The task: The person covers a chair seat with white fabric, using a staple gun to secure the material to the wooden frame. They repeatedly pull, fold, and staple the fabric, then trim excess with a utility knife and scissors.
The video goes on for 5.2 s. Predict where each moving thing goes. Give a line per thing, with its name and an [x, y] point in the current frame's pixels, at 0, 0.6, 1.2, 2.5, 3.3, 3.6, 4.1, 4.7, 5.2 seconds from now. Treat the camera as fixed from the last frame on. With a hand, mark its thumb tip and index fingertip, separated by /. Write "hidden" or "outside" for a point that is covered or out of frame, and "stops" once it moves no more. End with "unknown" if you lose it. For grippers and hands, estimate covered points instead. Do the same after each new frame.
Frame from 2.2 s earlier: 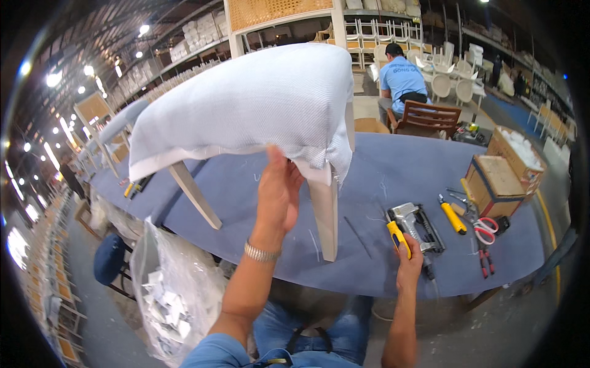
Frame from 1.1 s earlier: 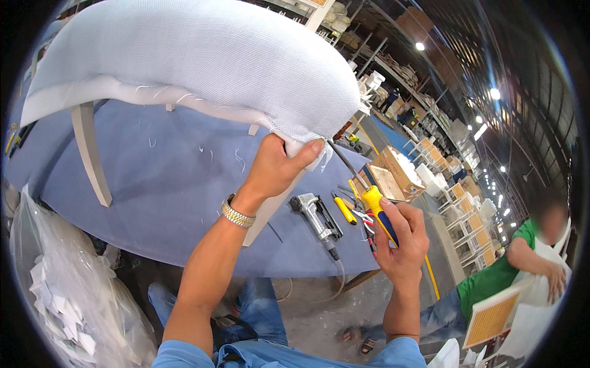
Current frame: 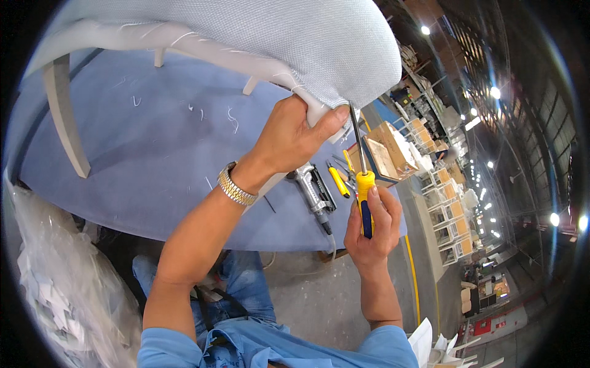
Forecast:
yellow and blue screwdriver: [365, 180] [357, 173] [329, 165] [329, 165] [327, 158] [301, 188] [301, 239] [386, 165] [403, 162]
left hand: [345, 111]/[338, 106] [339, 106]/[335, 97] [338, 103]/[333, 94] [336, 103]/[330, 93] [350, 92]/[336, 93] [271, 115]/[272, 98] [89, 286]/[74, 278] [344, 91]/[333, 86] [339, 106]/[333, 104]
right hand: [356, 204]/[371, 186] [347, 196]/[365, 181] [322, 191]/[331, 170] [339, 185]/[328, 166] [341, 162]/[312, 170] [292, 201]/[297, 178] [298, 252]/[295, 222] [384, 188]/[398, 167] [405, 191]/[414, 161]

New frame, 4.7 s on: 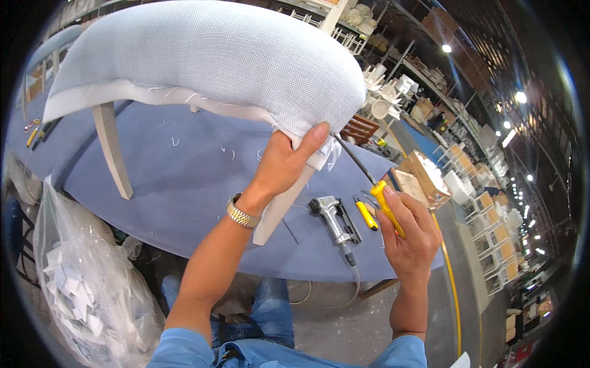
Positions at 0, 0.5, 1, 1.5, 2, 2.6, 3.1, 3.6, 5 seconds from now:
yellow and blue screwdriver: [379, 190] [391, 184] [390, 181] [374, 195] [339, 196] [343, 200] [343, 201] [361, 197] [324, 258]
left hand: [326, 127]/[327, 124] [326, 141]/[329, 140] [328, 141]/[329, 146] [326, 141]/[325, 141] [328, 140]/[327, 138] [331, 143]/[329, 138] [330, 143]/[328, 139] [331, 140]/[330, 136] [323, 141]/[323, 144]
right hand: [382, 213]/[388, 191] [398, 213]/[398, 181] [409, 219]/[399, 178] [376, 220]/[381, 191] [325, 212]/[346, 197] [337, 217]/[355, 200] [353, 214]/[344, 196] [356, 213]/[363, 200] [319, 267]/[315, 256]

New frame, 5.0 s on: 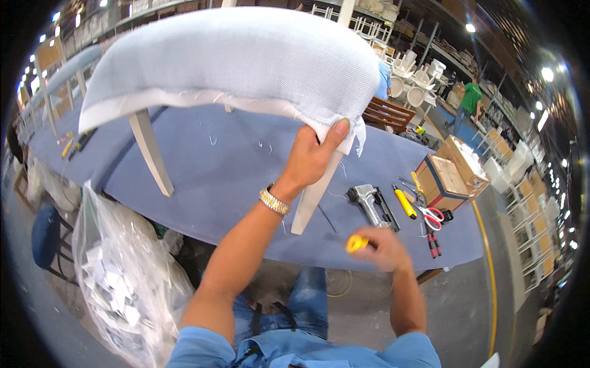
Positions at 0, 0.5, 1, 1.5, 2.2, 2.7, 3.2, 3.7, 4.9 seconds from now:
yellow and blue screwdriver: [358, 244] [392, 215] [391, 171] [380, 162] [367, 177] [377, 167] [369, 172] [353, 175] [352, 181]
left hand: [347, 125]/[350, 130] [331, 118]/[347, 130] [337, 123]/[348, 135] [336, 120]/[348, 133] [333, 115]/[351, 133] [333, 119]/[350, 134] [327, 111]/[348, 131] [324, 113]/[337, 135] [326, 116]/[344, 142]
right hand: [353, 253]/[349, 243] [390, 234]/[403, 204] [401, 199]/[398, 165] [407, 208]/[393, 163] [365, 199]/[372, 173] [397, 210]/[386, 167] [375, 196]/[376, 166] [348, 191]/[363, 169] [365, 194]/[352, 173]

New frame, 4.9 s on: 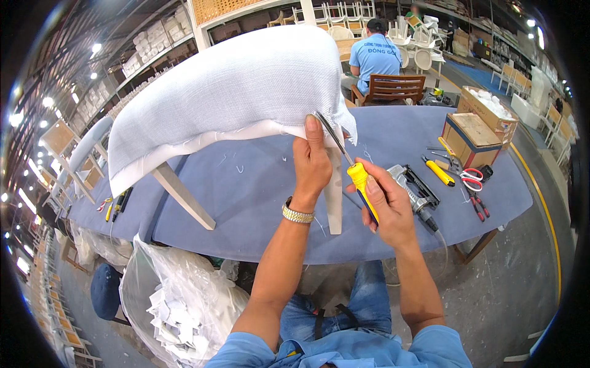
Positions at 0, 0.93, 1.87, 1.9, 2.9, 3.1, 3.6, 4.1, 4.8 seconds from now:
yellow and blue screwdriver: [356, 171] [359, 172] [364, 158] [365, 156] [396, 212] [381, 206] stops
wooden chair with white fabric seat: [230, 90] [230, 90] [230, 90] [230, 90] [230, 90] [230, 90] [230, 90] [230, 90] [218, 118]
left hand: [309, 119]/[341, 135] [313, 118]/[340, 130] [310, 124]/[332, 126] [309, 123]/[330, 123] [311, 111]/[336, 125] [282, 118]/[313, 131] [281, 125]/[308, 132] [272, 122]/[307, 127] [185, 182]/[208, 149]
right hand: [374, 180]/[358, 163] [365, 184]/[369, 162] [374, 157]/[361, 162] [373, 160]/[362, 162] [398, 221]/[402, 216] [390, 189]/[392, 182] [300, 127]/[295, 116] [333, 249]/[329, 242] [475, 273]/[426, 287]

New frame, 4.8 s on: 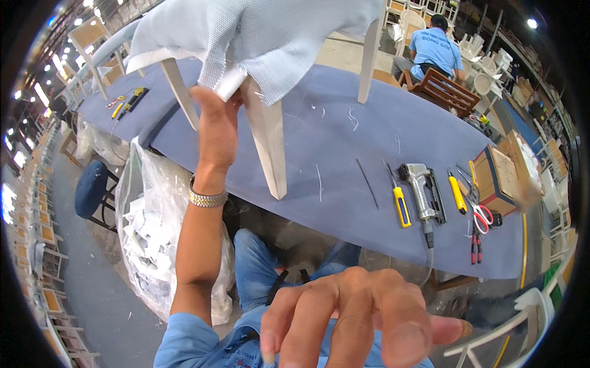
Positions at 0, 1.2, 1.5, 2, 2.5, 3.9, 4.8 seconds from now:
yellow and blue screwdriver: [399, 198] [418, 182] [447, 105] [395, 57] [384, 54] [414, 172] [411, 179]
wooden chair with white fabric seat: [258, 32] [374, 19] stops
left hand: [191, 85]/[234, 60] [251, 31]/[255, 28] [267, 34]/[270, 33] [279, 61]/[286, 53] [277, 63]/[285, 61] [434, 135]/[432, 124] [452, 50]/[462, 59]
right hand: [469, 334]/[444, 354] [415, 187]/[417, 178] [439, 138]/[438, 89] [393, 91]/[329, 32] [368, 78]/[298, 34] [443, 169]/[437, 164] [450, 68]/[434, 79]

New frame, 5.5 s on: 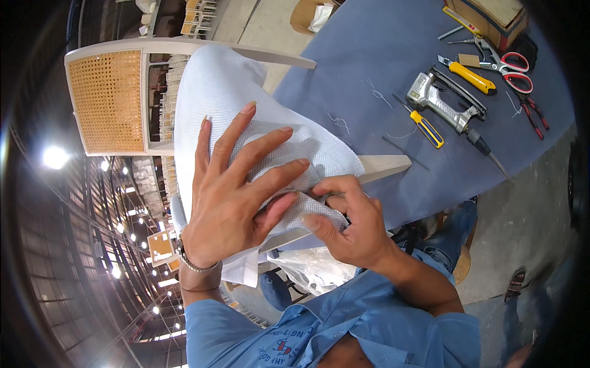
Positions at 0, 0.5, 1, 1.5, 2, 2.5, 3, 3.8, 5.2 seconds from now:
left hand: [294, 200]/[295, 169] [295, 196]/[295, 167] [308, 215]/[290, 167] [306, 205]/[290, 168] [312, 212]/[288, 151] [325, 243]/[276, 216] [320, 226]/[324, 180] [323, 199]/[316, 171] [357, 168]/[357, 158]
right hand: [307, 207]/[316, 207] [307, 217]/[323, 214] [311, 204]/[328, 206] [315, 214]/[335, 211] [320, 209]/[336, 206] [323, 207]/[340, 208] [327, 209]/[344, 208] [368, 156]/[372, 176] [447, 110]/[441, 85]

